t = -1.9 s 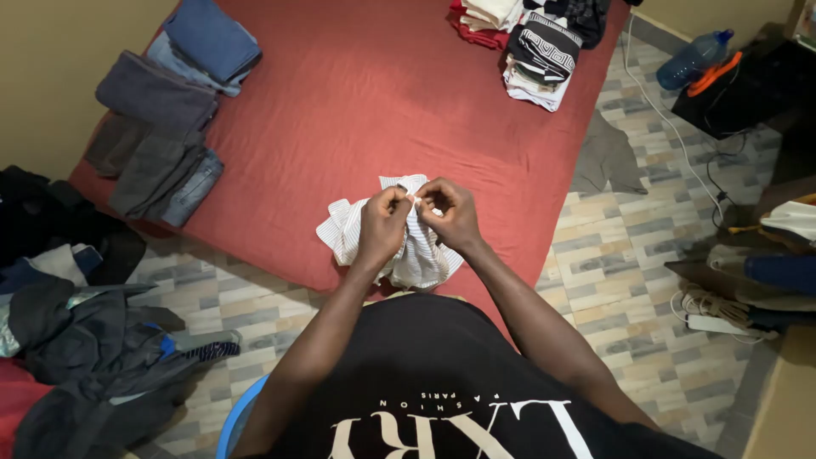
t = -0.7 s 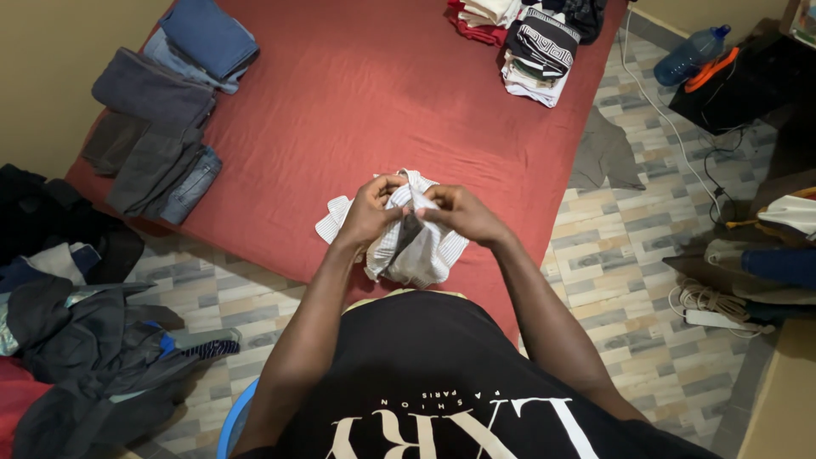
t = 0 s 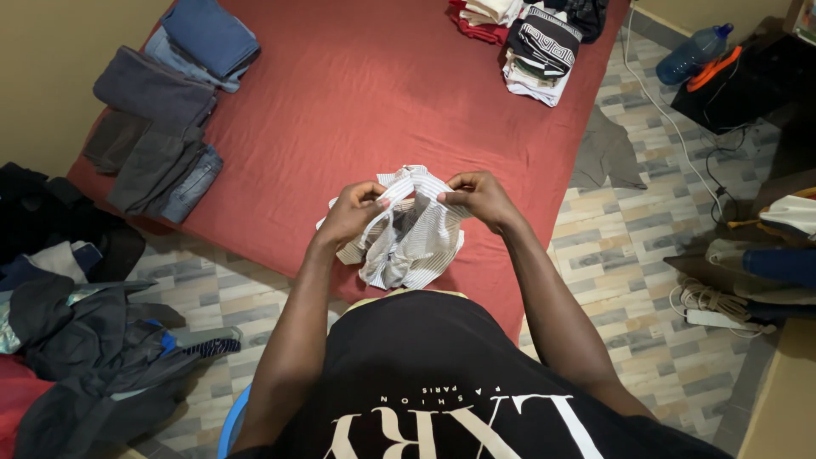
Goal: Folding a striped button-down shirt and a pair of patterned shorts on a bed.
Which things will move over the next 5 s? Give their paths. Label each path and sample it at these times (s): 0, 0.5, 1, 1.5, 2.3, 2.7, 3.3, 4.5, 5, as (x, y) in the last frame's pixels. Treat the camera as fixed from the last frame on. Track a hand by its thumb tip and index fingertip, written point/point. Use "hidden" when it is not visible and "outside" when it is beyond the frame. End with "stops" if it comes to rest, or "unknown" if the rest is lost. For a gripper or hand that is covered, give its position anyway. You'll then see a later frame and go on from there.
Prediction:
striped button-down shirt: (408, 232) (406, 236) (408, 236) (404, 236) (405, 236) (405, 236) (407, 239) (406, 249) (406, 250)
left hand: (389, 200)/(390, 200) (405, 203)/(405, 208) (405, 198)/(405, 206) (401, 195)/(399, 203) (405, 202)/(408, 210) (408, 200)/(409, 206) (406, 194)/(405, 201) (411, 202)/(406, 205) (414, 205)/(407, 212)
right hand: (442, 198)/(442, 194) (421, 202)/(418, 202) (420, 202)/(417, 200) (420, 203)/(414, 198) (414, 210)/(417, 202) (413, 208)/(415, 198) (412, 202)/(414, 193) (414, 208)/(417, 195) (413, 212)/(420, 201)

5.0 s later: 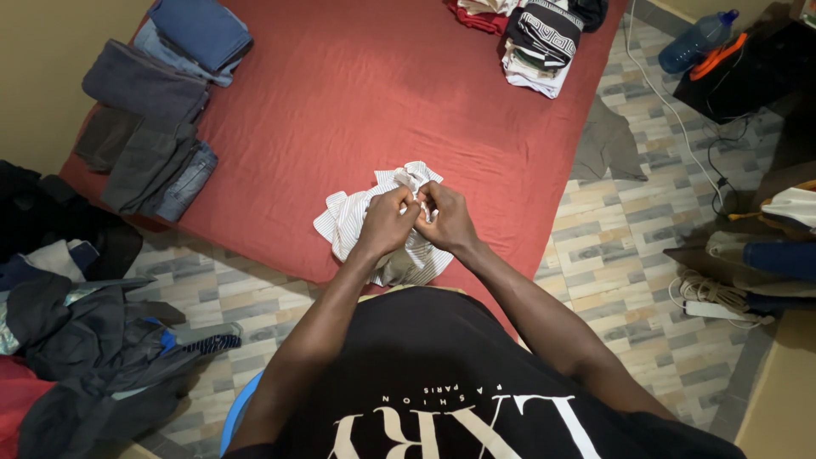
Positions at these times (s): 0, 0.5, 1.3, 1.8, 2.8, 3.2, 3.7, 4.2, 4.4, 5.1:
striped button-down shirt: (408, 247) (411, 249) (408, 241) (411, 239) (412, 243) (409, 238) (398, 236) (413, 188) (441, 156) (432, 167)
left hand: (416, 203)/(409, 209) (421, 201)/(412, 209) (413, 199)/(407, 205) (413, 192)/(409, 204) (414, 192)/(417, 195) (408, 188)/(407, 191) (413, 197)/(405, 194) (386, 215)/(399, 207) (367, 153)/(389, 157) (437, 215)/(464, 194)
right hand: (416, 209)/(423, 199) (415, 210)/(424, 199) (418, 204)/(421, 196) (418, 198)/(421, 193) (429, 189)/(427, 189) (412, 193)/(415, 187) (422, 190)/(418, 182) (443, 175)/(439, 131) (445, 214)/(425, 202) (495, 147)/(481, 127)

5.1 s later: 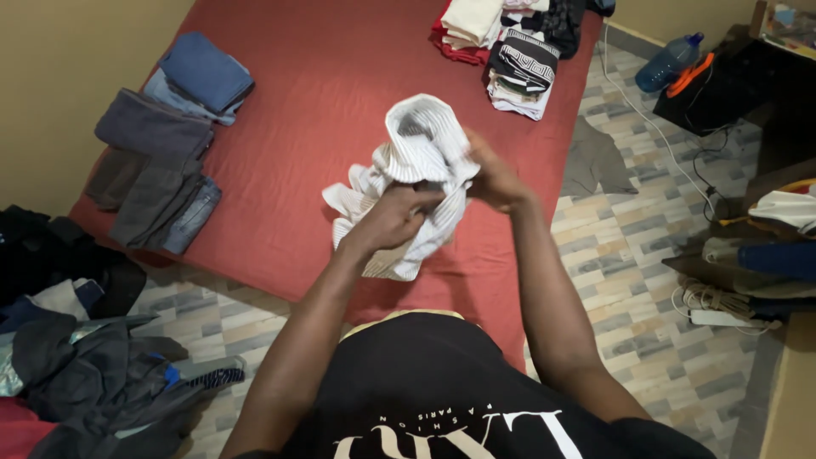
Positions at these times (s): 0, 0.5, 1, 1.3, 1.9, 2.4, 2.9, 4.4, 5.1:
striped button-down shirt: (411, 172) (415, 191) (404, 196) (397, 190) (397, 185) (468, 218) (515, 267) (474, 264) (474, 280)
left hand: (421, 217)/(444, 194) (391, 171)/(383, 158) (350, 130)/(356, 113) (341, 124)/(355, 126) (343, 164)/(340, 112) (399, 163)/(396, 163) (417, 222)/(434, 196) (385, 302)/(401, 293) (504, 354)/(507, 339)
right hand: (466, 147)/(453, 130) (443, 172)/(434, 145) (467, 152)/(470, 117) (445, 166)/(438, 147) (492, 155)/(497, 146) (555, 212)/(578, 199) (665, 295)/(670, 278) (545, 343)/(554, 342) (542, 368)/(551, 364)

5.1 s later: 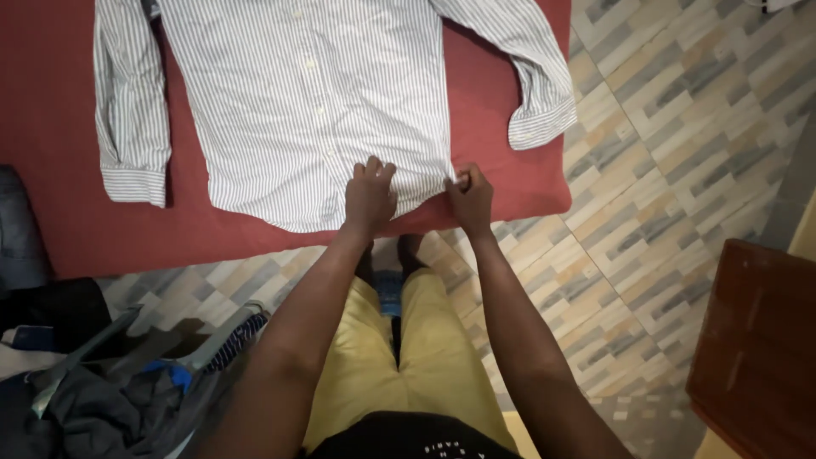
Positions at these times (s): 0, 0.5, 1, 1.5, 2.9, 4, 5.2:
striped button-down shirt: (321, 96) (334, 91) (312, 61) (282, 17) (305, 35) (271, 44) (278, 36)
left hand: (391, 194)/(391, 172) (363, 191)/(336, 184) (318, 182)/(306, 169) (398, 83)/(393, 74) outside outside (328, 5)/outside
right hand: (447, 182)/(457, 173) (463, 186)/(465, 163) (466, 177)/(468, 159) (580, 105)/(601, 92) (539, 162)/(551, 158) (313, 13)/outside outside

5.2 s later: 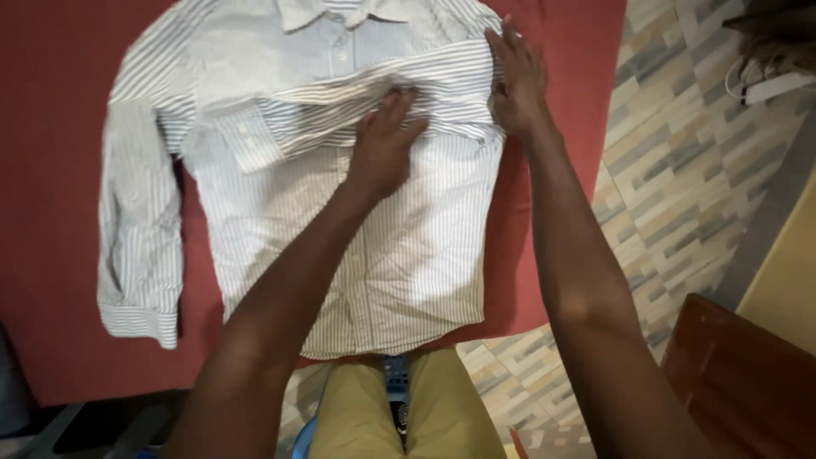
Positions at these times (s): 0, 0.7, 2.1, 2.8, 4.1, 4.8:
striped button-down shirt: (338, 166) (335, 173) (323, 200) stops
left hand: (399, 142)/(423, 122) (451, 163)/(458, 158) (275, 171)/(233, 159) (269, 151)/(268, 148) (274, 144)/(275, 166) (280, 146)/(279, 161)
right hand: (505, 93)/(492, 33) (486, 129)/(479, 96) (285, 141)/(256, 110) (268, 141)/(270, 133) (277, 128)/(280, 128) (272, 152)/(271, 139)

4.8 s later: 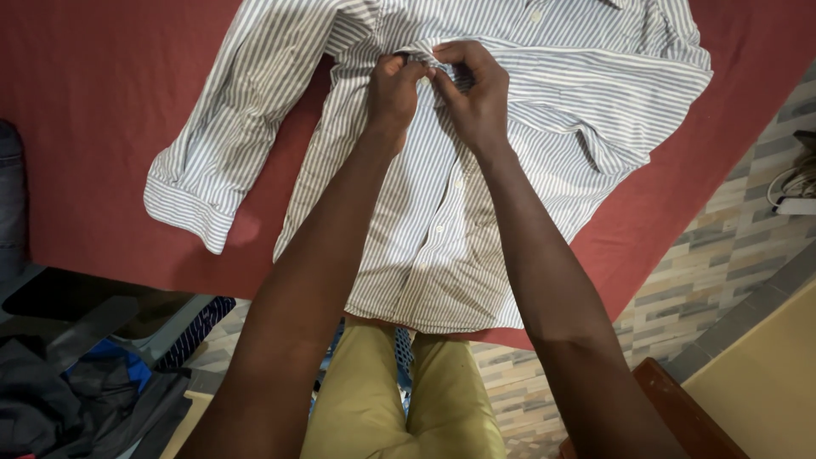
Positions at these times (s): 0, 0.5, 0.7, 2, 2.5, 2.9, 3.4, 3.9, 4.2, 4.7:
striped button-down shirt: (449, 153) (448, 154) (448, 153) (457, 150) (455, 148) (455, 146) (456, 142) (481, 138) (482, 136) (464, 131)
left hand: (427, 66)/(417, 82) (426, 60)/(433, 64) (428, 64)/(435, 61) (411, 57)/(427, 37) (415, 62)/(424, 48) (412, 47)/(431, 34) (412, 53)/(397, 29) (410, 50)/outside (399, 60)/outside (465, 92)/(481, 70)
right hand: (431, 72)/(441, 57) (435, 78)/(436, 67) (438, 73)/(443, 54) (431, 58)/(444, 45) (437, 55)/(453, 52) (436, 67)/(440, 47) (435, 82)/(438, 36) (641, 64)/(665, 25) (607, 146)/(652, 109) (592, 181)/(685, 88)

